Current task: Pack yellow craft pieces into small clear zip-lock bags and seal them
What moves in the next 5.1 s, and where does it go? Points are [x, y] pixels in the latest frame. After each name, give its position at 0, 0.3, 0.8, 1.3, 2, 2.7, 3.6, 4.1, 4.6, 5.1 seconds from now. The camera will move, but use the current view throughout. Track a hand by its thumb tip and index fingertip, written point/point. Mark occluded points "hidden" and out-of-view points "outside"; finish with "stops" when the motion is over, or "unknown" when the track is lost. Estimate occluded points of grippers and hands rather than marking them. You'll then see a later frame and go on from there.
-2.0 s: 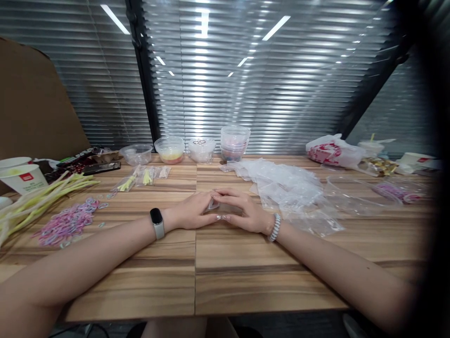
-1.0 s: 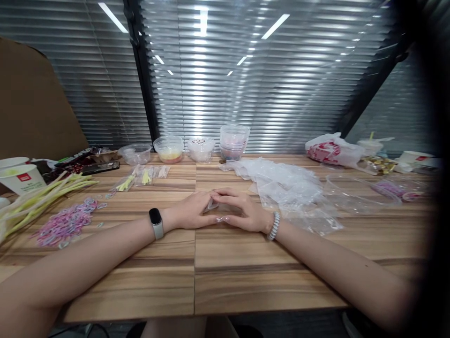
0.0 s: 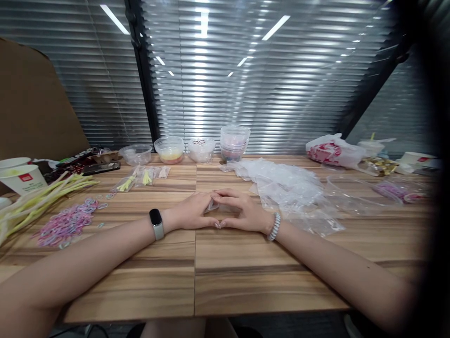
left hand: [223, 226]/[227, 201] [221, 221]/[227, 202] [221, 219]/[227, 202] [220, 218]/[226, 203] [219, 217]/[225, 204] [220, 218]/[226, 204] [222, 221]/[227, 203] [222, 221]/[228, 201] [221, 218]/[225, 204] [220, 217]/[225, 203]
right hand: [221, 226]/[212, 198] [223, 222]/[212, 199] [223, 219]/[212, 199] [224, 219]/[212, 198] [222, 219]/[212, 198] [223, 216]/[211, 198] [223, 221]/[211, 199] [222, 222]/[211, 198] [223, 218]/[211, 199] [223, 218]/[211, 198]

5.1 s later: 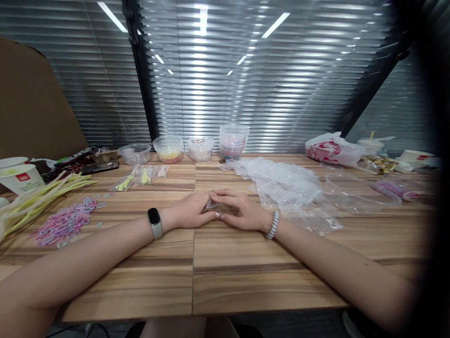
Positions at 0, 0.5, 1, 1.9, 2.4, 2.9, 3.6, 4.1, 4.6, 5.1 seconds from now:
pale yellow craft piece: hidden hidden hidden hidden hidden hidden [251, 158] [227, 191] [216, 197] [214, 200]
left hand: [219, 216]/[224, 202] [218, 214]/[224, 202] [216, 205]/[227, 199] [216, 211]/[214, 201] [217, 213]/[216, 200] [216, 212]/[217, 201] [214, 204]/[216, 189] [215, 206]/[218, 191] [216, 206]/[217, 191] [218, 210]/[219, 192]
right hand: [222, 216]/[210, 197] [223, 212]/[209, 196] [223, 212]/[210, 195] [299, 149]/[298, 145] [351, 184]/[349, 178] unknown

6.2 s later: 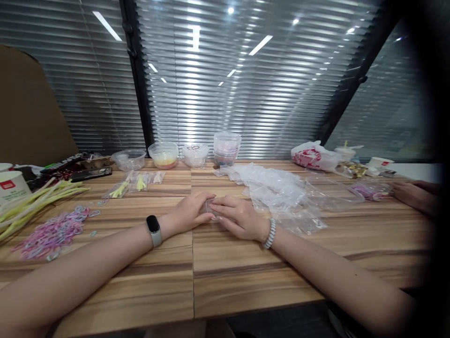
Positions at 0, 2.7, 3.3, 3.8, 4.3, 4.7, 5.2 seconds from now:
small clear zip-lock bag: [212, 208] hidden hidden [131, 181] stops
right hand: [221, 220]/[210, 210] [217, 229]/[209, 205] [216, 228]/[208, 208] [225, 209]/[220, 197] [247, 186]/[251, 177] [253, 185]/[258, 179] [251, 187]/[253, 180]

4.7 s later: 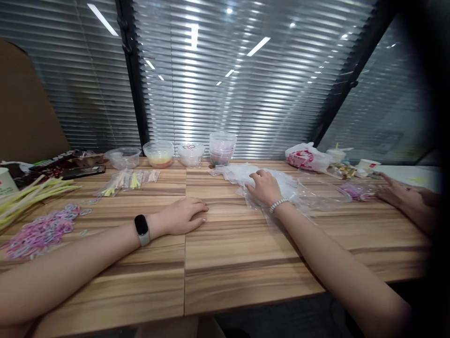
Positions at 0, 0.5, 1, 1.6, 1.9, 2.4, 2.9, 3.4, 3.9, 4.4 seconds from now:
small clear zip-lock bag: hidden hidden hidden [233, 181] [214, 195] [206, 202] [206, 206] [201, 208] stops
left hand: [206, 220]/[210, 212] [205, 219]/[210, 212] [205, 219]/[210, 211] [205, 217]/[208, 201] [204, 211]/[203, 187] [205, 217]/[204, 186] [205, 224]/[207, 191] [202, 218]/[207, 194] stops
right hand: [247, 184]/[253, 179] [245, 187]/[248, 180] [244, 182]/[242, 176] [242, 176]/[247, 164] [223, 188]/[219, 186] [212, 198]/[213, 203] [210, 201]/[212, 205] [220, 211]/[212, 199] [210, 221]/[205, 205] [206, 228]/[203, 208]

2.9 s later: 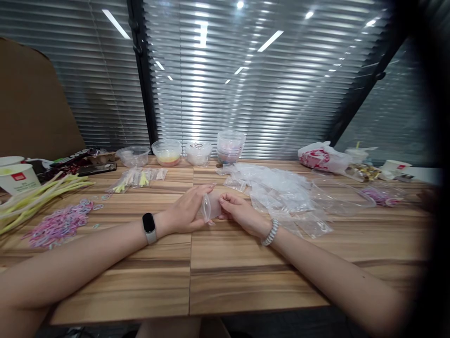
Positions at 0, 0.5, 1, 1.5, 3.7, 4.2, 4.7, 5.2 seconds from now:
pale yellow craft piece: hidden hidden hidden hidden hidden hidden [260, 158] [235, 194]
left hand: [212, 223]/[214, 190] [209, 217]/[214, 193] [209, 216]/[214, 191] [213, 222]/[214, 193] [213, 221]/[216, 202] [213, 221]/[217, 202] [209, 216]/[214, 196] [214, 212]/[213, 191]
right hand: [217, 201]/[219, 205] [227, 211]/[219, 198] [216, 221]/[211, 204] [213, 228]/[209, 207] unknown

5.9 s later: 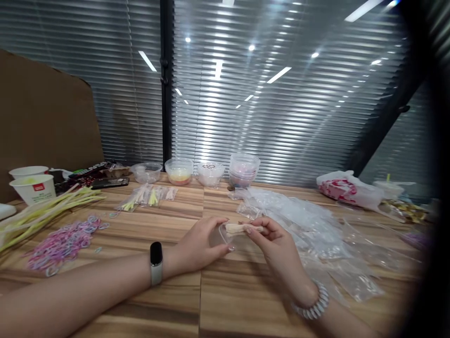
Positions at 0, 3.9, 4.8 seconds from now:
small clear zip-lock bag: [224, 235] [160, 198] [160, 198]
pale yellow craft piece: [238, 228] [160, 199] [160, 199]
right hand: [246, 228]/[250, 226] [249, 204]/[238, 189] [248, 216]/[251, 219]

